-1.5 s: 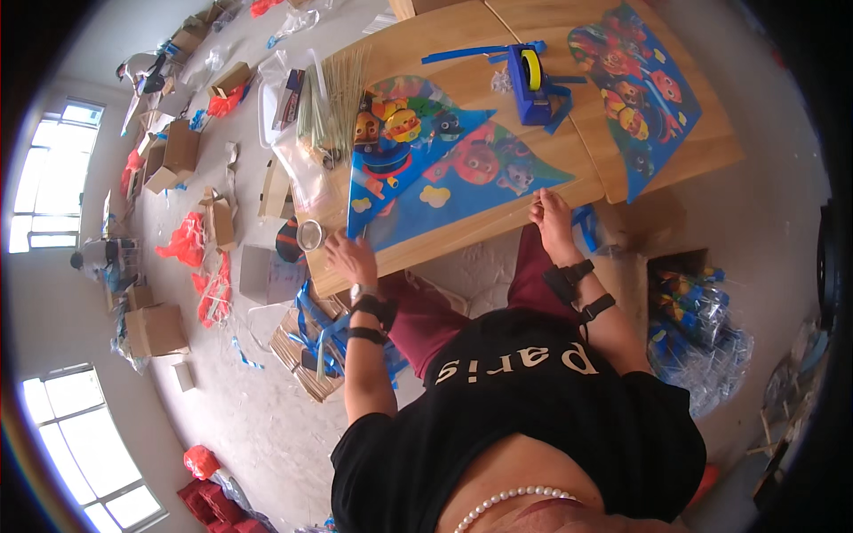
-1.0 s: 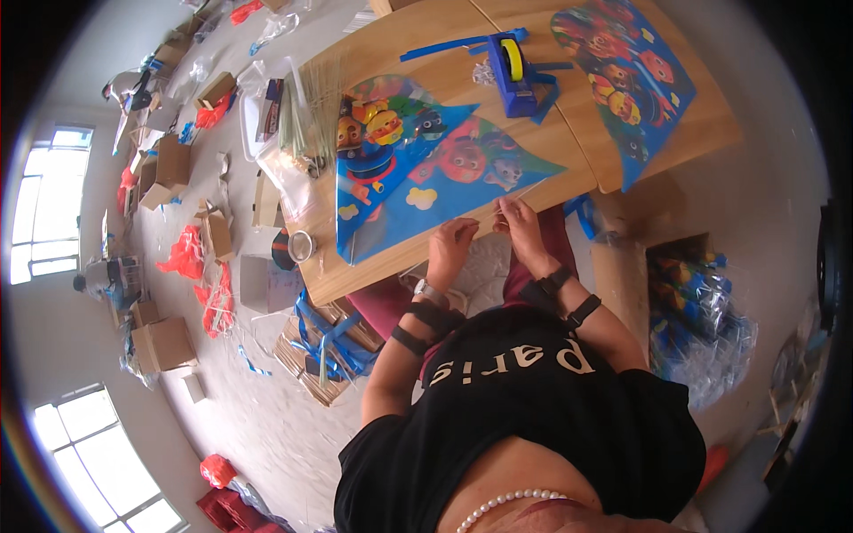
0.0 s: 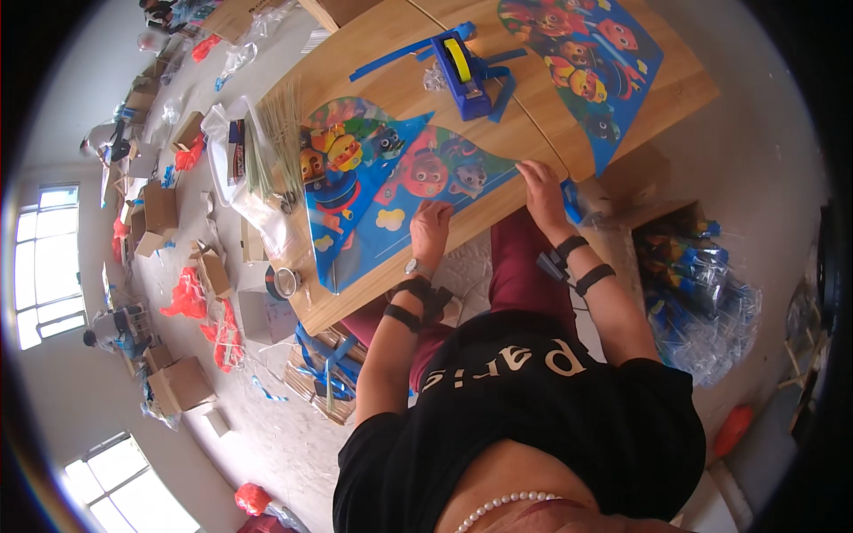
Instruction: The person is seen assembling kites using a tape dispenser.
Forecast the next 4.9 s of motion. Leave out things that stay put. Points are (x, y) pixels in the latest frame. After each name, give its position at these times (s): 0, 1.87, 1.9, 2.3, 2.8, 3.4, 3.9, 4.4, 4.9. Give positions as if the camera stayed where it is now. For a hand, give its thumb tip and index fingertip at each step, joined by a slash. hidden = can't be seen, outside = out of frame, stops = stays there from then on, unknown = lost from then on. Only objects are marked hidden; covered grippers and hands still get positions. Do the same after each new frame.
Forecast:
thin kite rod: (469, 199) (445, 209) (445, 208) (449, 206) (450, 204) (451, 206) hidden hidden hidden
long clear tape strip: hidden hidden hidden hidden hidden hidden (483, 86) (489, 102) (538, 237)
left hand: (449, 210)/(449, 208) (408, 271)/(394, 252) (408, 271)/(393, 253) (409, 270)/(392, 250) (398, 273)/(377, 256) (404, 269)/(385, 252) (464, 127)/(463, 125) (466, 102)/(476, 107) (466, 101)/(471, 111)
right hand: (530, 181)/(521, 165) (530, 182)/(517, 166) (529, 182)/(517, 166) (532, 181)/(520, 165) (532, 173)/(525, 155) (532, 173)/(524, 157) (483, 86)/(487, 91) (492, 106)/(494, 109) (552, 297)/(553, 296)

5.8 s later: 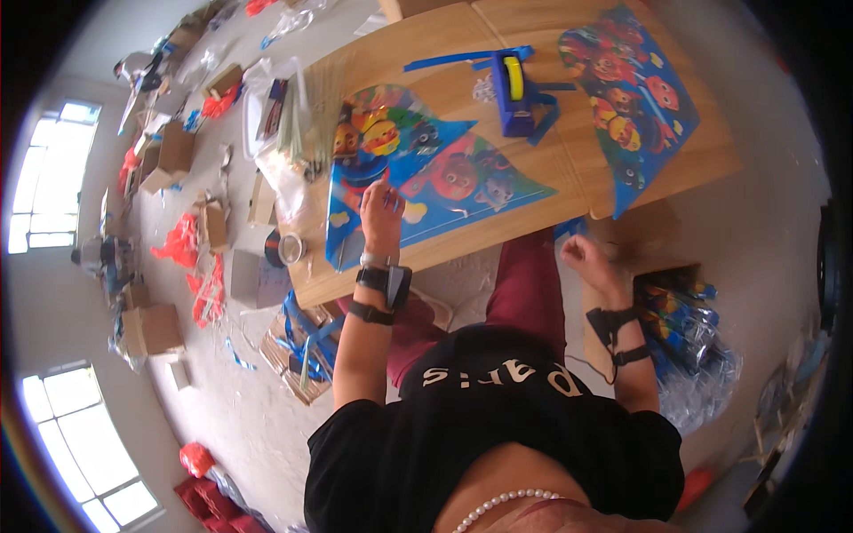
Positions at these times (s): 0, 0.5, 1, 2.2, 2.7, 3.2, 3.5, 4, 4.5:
long clear tape strip: (484, 249) (452, 243) (455, 230) (461, 221) stops
left hand: (378, 185)/(380, 184) (361, 255)/(363, 253) (364, 256)/(365, 254) (386, 249)/(376, 252) (384, 248)/(373, 253) (386, 247)/(374, 249) stops
right hand: (564, 255)/(566, 255) (549, 236)/(550, 234) (553, 195)/(551, 195) (551, 185)/(555, 174) stops

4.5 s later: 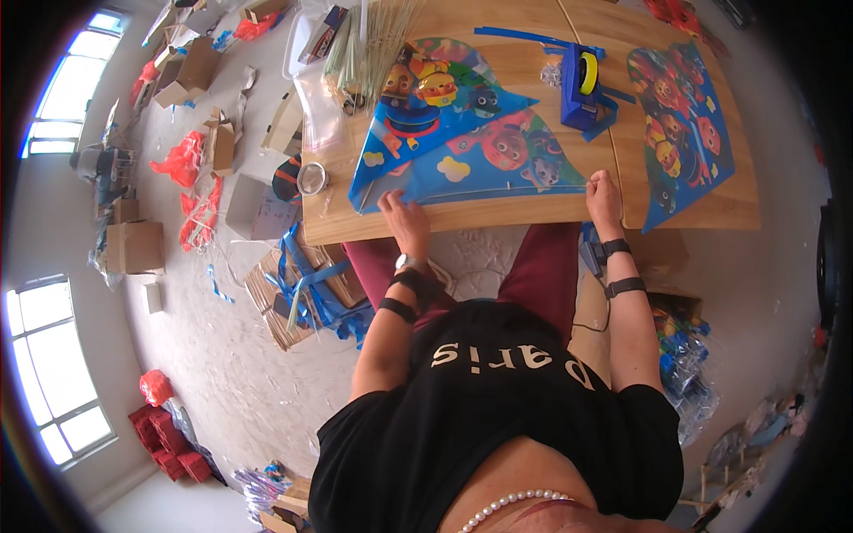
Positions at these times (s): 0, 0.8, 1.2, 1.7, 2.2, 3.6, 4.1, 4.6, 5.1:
left hand: (412, 202)/(400, 193) (449, 226)/(442, 193) (475, 223)/(477, 191) (459, 224)/(470, 199) (449, 224)/(450, 203) (489, 222)/(496, 194) (496, 220)/(504, 195) (496, 220)/(505, 194) (503, 222)/(511, 193)
right hand: (589, 182)/(595, 177) (591, 186)/(601, 181) (535, 200)/(528, 186) (573, 205)/(562, 190) (596, 168)/(594, 162) (583, 137)/(580, 145) (534, 179)/(523, 190) (529, 182)/(519, 191) (523, 184)/(514, 189)

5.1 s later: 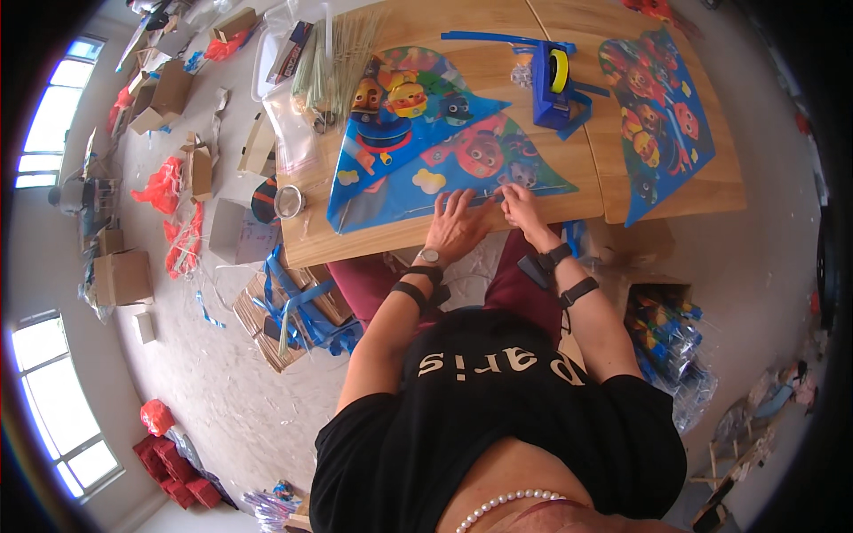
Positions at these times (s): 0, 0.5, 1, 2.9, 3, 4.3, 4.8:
right hand: (503, 188)/(495, 194) (495, 186)/(508, 179) (495, 180)/(507, 180) (557, 132)/(559, 137) (557, 134)/(557, 139) (492, 186)/(483, 196) (492, 181)/(492, 179)

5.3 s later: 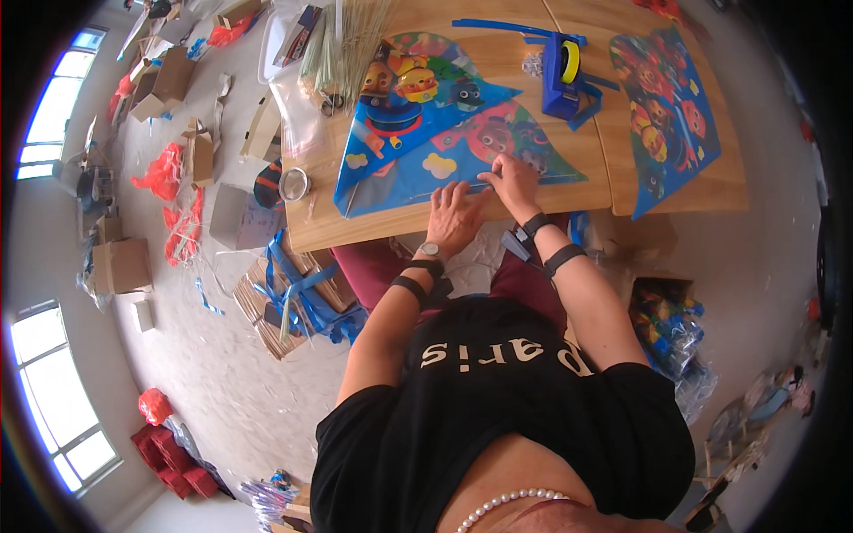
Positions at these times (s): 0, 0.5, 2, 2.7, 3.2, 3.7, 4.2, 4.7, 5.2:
blue cartoon kite sheet: (440, 131) (444, 131) (454, 140) (456, 115) (446, 126) (424, 129) (423, 131) (438, 128) (447, 141)
left hand: (480, 213)/(489, 190) (415, 172)/(417, 151) (333, 76)/(316, 87) (359, 124)/(362, 105) (440, 178)/(431, 147) (438, 181)/(429, 154) (457, 205)/(454, 181) (474, 200)/(472, 172) (313, 193)/(296, 190)
right hand: (482, 174)/(497, 170) (515, 187)/(524, 168) (637, 79)/(643, 76) (606, 26)/(605, 24) (524, 66)/(532, 63) (478, 164)/(478, 168) (512, 144)/(522, 139) (557, 135)/(562, 134) (583, 145)/(585, 144)

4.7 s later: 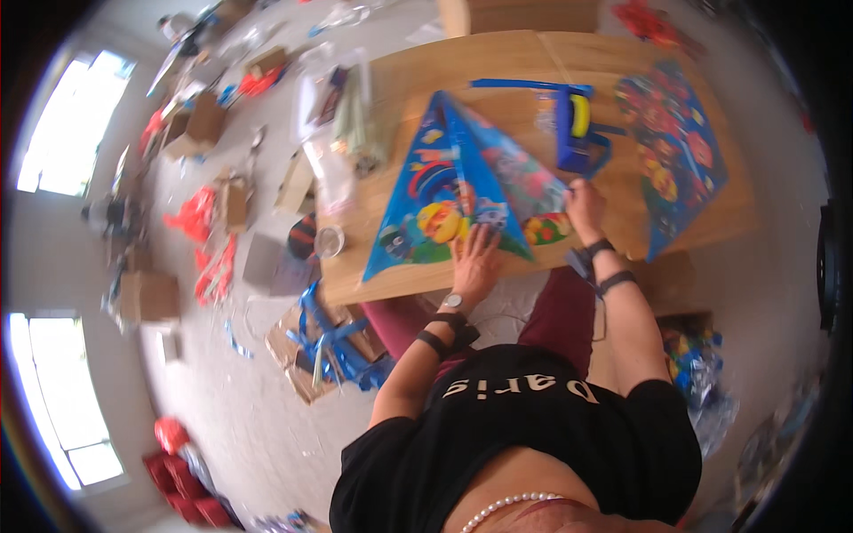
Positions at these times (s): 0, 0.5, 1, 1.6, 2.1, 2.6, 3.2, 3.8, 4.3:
blue ribbon tail: (516, 84) (516, 84) (516, 84) (513, 93) (520, 84) (520, 84) (537, 91) (552, 64) (517, 104)
left hand: (495, 258)/(493, 232) (346, 252)/(330, 249) (474, 126)/(460, 127) (467, 95)/(457, 93) (478, 74)/(473, 80) (485, 60)/(491, 64) (517, 93)/(504, 76) (534, 50)/(524, 45) (522, 92)/(519, 105)
right hand: (569, 190)/(573, 188) (593, 197)/(594, 195) (592, 204)/(595, 203) (587, 207)/(593, 202) (588, 207)/(595, 202) (590, 207)/(595, 201) (589, 207)/(595, 199) (590, 209)/(595, 201) (581, 199)/(589, 190)

